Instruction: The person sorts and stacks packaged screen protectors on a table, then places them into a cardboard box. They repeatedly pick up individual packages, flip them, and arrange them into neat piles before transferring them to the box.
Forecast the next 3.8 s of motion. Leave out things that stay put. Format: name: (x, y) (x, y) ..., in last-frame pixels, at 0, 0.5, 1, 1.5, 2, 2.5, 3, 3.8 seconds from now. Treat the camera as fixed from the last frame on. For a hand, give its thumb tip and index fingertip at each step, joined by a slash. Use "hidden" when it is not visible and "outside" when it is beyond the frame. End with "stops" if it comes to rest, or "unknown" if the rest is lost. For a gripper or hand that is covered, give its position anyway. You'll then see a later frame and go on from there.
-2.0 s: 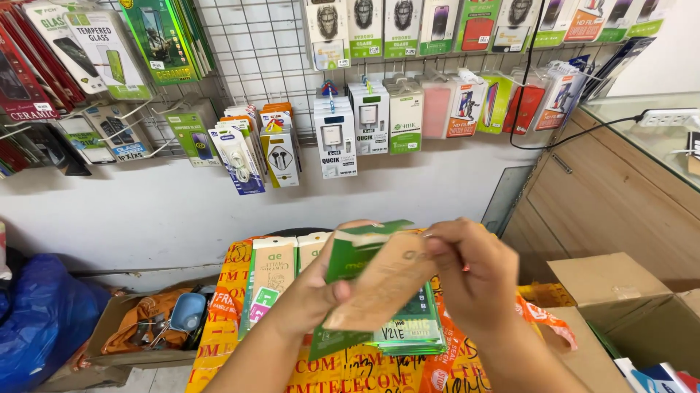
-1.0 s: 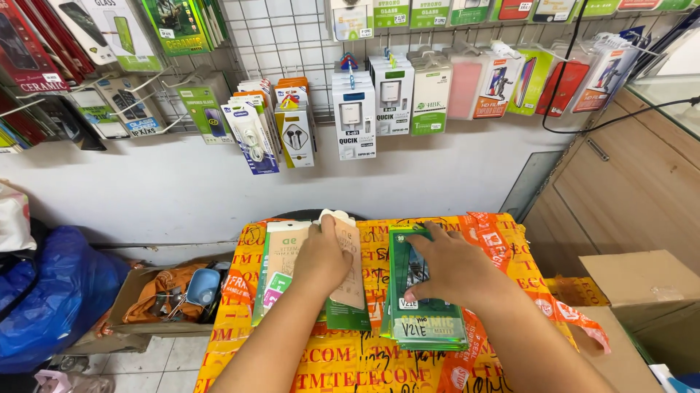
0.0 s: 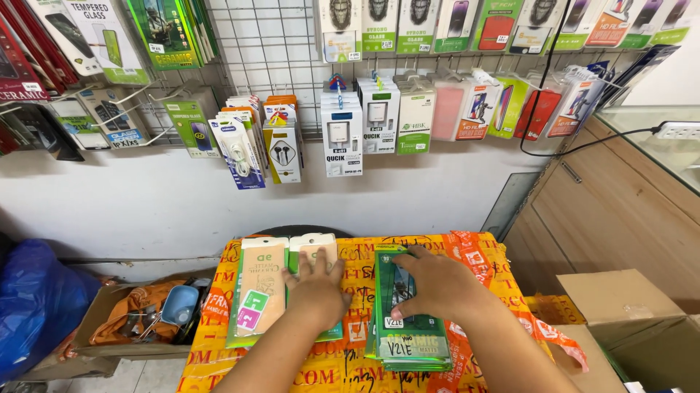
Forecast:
green screen protector package: (328, 331) (296, 268) (296, 268) (296, 268) (296, 268) (296, 268) (296, 268) hidden
green ceramic package marked V21E: (407, 306) (408, 302) (410, 287) (360, 290) (360, 294) (380, 304) (380, 304) (345, 277)
black-edged tan screen protector: hidden hidden hidden hidden hidden (394, 309) (405, 306) (480, 294)
left hand: (350, 296)/(339, 258) (350, 292)/(342, 250) (393, 293)/(377, 254) (355, 271)/(378, 237) (358, 318)/(399, 260) (359, 379)/(399, 308) (361, 379)/(398, 301) (311, 245)/(373, 238)
right hand: (399, 323)/(396, 261) (404, 311)/(415, 241) (410, 261)/(419, 210) (392, 281)/(373, 244) (414, 263)/(416, 236) (420, 311)/(428, 292) (402, 324)/(399, 317) (551, 256)/(534, 251)

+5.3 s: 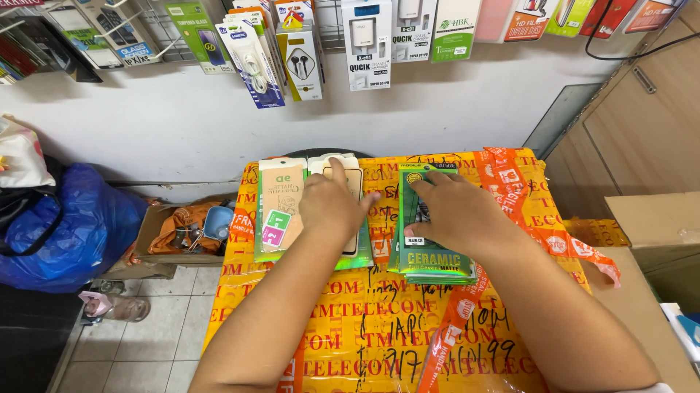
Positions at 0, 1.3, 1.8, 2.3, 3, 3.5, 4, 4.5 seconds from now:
green ceramic package marked V21E: (350, 249) (311, 187) stops
green Mobius ceramic package: (431, 224) (437, 220) (437, 215) (398, 228) (422, 239) (425, 248) (377, 213) (414, 237)
tan screen protector with white wipe: hidden hidden hidden hidden (429, 247) (502, 204) (596, 149) (403, 218)
left hand: (374, 194)/(328, 161) (446, 277)/(430, 184) (453, 230)/(406, 154) (353, 212)/(422, 159) (368, 258)/(422, 195) (381, 277)/(419, 209) (356, 219)/(398, 169) (394, 191)/(424, 178)
right hand: (408, 236)/(416, 181) (437, 203)/(451, 158) (447, 157)/(459, 149) (439, 200)/(433, 163) (512, 186)/(539, 151) (465, 261)/(462, 262) outside (447, 164)/(446, 149)

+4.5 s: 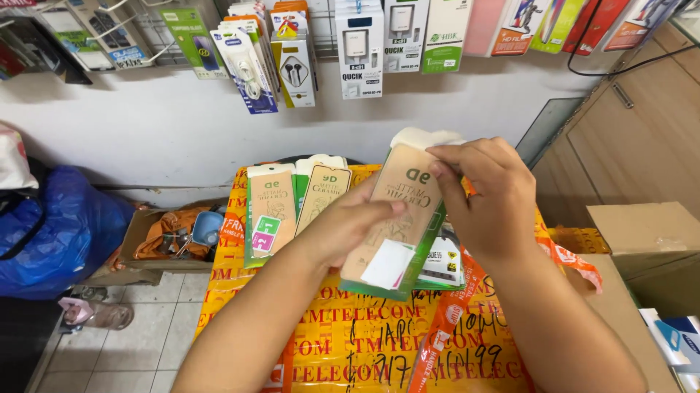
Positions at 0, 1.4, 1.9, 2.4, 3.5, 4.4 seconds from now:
green ceramic package marked V21E: (303, 189) (303, 189) (344, 254) (352, 245) (304, 194) (298, 201)
black-edged tan screen protector: (325, 194) (325, 194) (328, 212) (333, 206) (328, 198) (323, 199)
green Mobius ceramic package: (405, 235) (259, 180) stops
tan screen protector with white wipe: (394, 216) (265, 220) stops
green and white matte package: (443, 257) (443, 257) (427, 229) (427, 229) (435, 227) (378, 237)
left hand: (385, 192)/(415, 180) (316, 271)/(338, 199) (322, 269)/(335, 197) (342, 267)/(335, 204) (356, 280)/(369, 209) (382, 288)/(418, 212)
right hand: (436, 165)/(435, 150) (423, 209)/(438, 163) (426, 206)/(447, 174) (426, 207)/(448, 176) (438, 200)/(460, 172) (431, 195)/(423, 170)

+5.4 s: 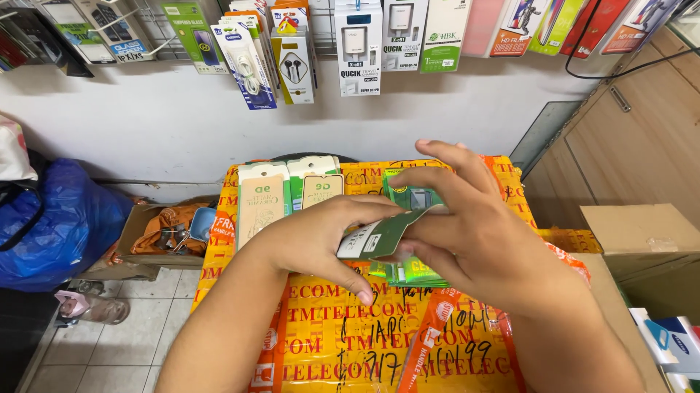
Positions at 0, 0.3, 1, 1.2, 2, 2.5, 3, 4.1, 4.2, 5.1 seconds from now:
green and white matte package: (383, 233) (373, 213) (306, 176) (288, 202) (329, 245) (313, 174) stops
tan screen protector: hidden (507, 190) (312, 157) (288, 181) (323, 211) hidden hidden hidden hidden (314, 195)
shiny green ceramic package: (418, 196) (418, 196) (418, 196) (418, 196) (418, 196) (420, 220) (334, 192) (307, 185) (315, 186) (347, 188)
left hand: (367, 309)/(411, 227) (354, 289)/(397, 222) (318, 150)/(288, 106) (282, 165)/(257, 136) (346, 195)/(314, 178) (365, 192)/(337, 174) (386, 229)/(361, 123) (382, 192)/(388, 169) (392, 201)/(401, 182) (365, 178)/(361, 138)
right hand: (407, 251)/(414, 249) (593, 167)/(573, 167) (403, 176)/(420, 141) (394, 219)/(401, 173) (405, 241)/(410, 191) (385, 215)/(409, 162) (368, 261)/(385, 160) (411, 204)/(416, 180) (410, 208)/(412, 185) (416, 175)/(436, 164)

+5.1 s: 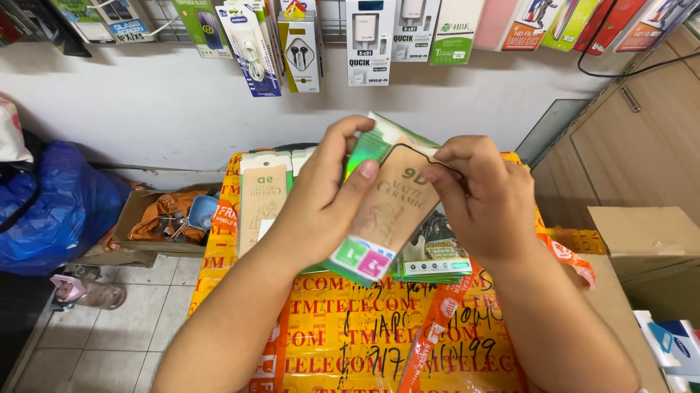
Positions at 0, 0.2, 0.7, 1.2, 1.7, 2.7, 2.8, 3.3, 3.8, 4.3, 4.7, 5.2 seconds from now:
shiny green ceramic package: (370, 175) (376, 175) (256, 211) (267, 221) (242, 208) stops
black-edged screen protector with colored wipes: (388, 210) (388, 210) (258, 200) (270, 216) stops
dark green Ceramics package: (434, 242) (434, 242) (434, 242) (426, 218) (430, 220) (381, 216) (388, 216) (411, 225) (409, 225) (368, 178) (373, 274) (313, 242)
screen protector in white sleeve: hidden hidden hidden hidden hidden hidden hidden (432, 233) (501, 206) (594, 170) (400, 207) (316, 182)
left hand: (372, 167)/(370, 124) (373, 187)/(382, 136) (232, 174)/(224, 142) (242, 190)/(233, 172) (396, 251)/(395, 216) (368, 280)/(419, 176) (366, 284)/(416, 173) (351, 302)/(410, 197) (358, 302)/(417, 190) (331, 239)/(384, 155) (397, 209)/(414, 182) (306, 168)/(289, 137)
right hand: (426, 166)/(447, 155) (409, 171)/(443, 156) (410, 185)/(421, 164) (415, 197)/(429, 170) (418, 203)/(439, 163) (432, 172)/(449, 133) (442, 168)/(457, 139) (453, 245)/(465, 208) (437, 226)/(443, 220) outside/(688, 152) (445, 153)/(457, 150) (440, 152)/(454, 136)

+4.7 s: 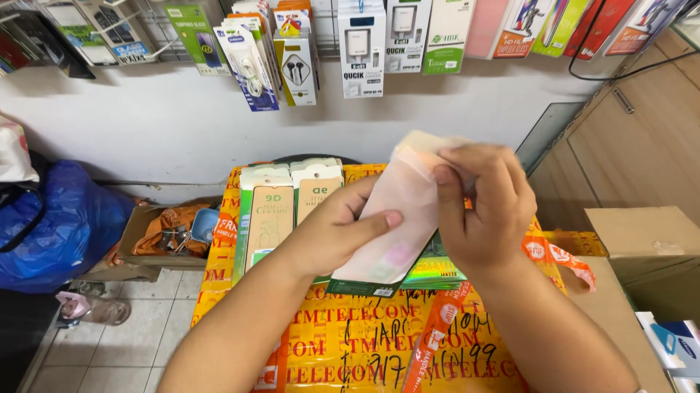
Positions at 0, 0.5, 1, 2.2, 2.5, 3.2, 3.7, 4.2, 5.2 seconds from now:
dark green Ceramics package: (372, 282) (316, 252) (320, 275) (323, 170) stops
screen protector in white sleeve: (396, 216) (318, 193) (328, 224) (324, 208) stops
green Mobius ceramic package: (434, 262) (434, 262) (434, 262) (428, 231) (420, 239) (422, 221) (433, 235) (421, 239) (417, 239)
left hand: (396, 218)/(412, 191) (308, 181)/(290, 151) (304, 205)/(295, 194) (391, 225)/(377, 207) (400, 231)/(382, 210) (377, 237)/(455, 169) (374, 243)/(457, 203) (368, 248)/(451, 202) (369, 268)/(451, 223)
right hand: (440, 162)/(452, 159) (436, 162)/(448, 146) (408, 199)/(416, 156) (419, 228)/(428, 164) (433, 177)/(438, 163) (464, 171)/(459, 127) (487, 202)/(462, 151) (475, 206)/(453, 159) (463, 205)/(442, 191)

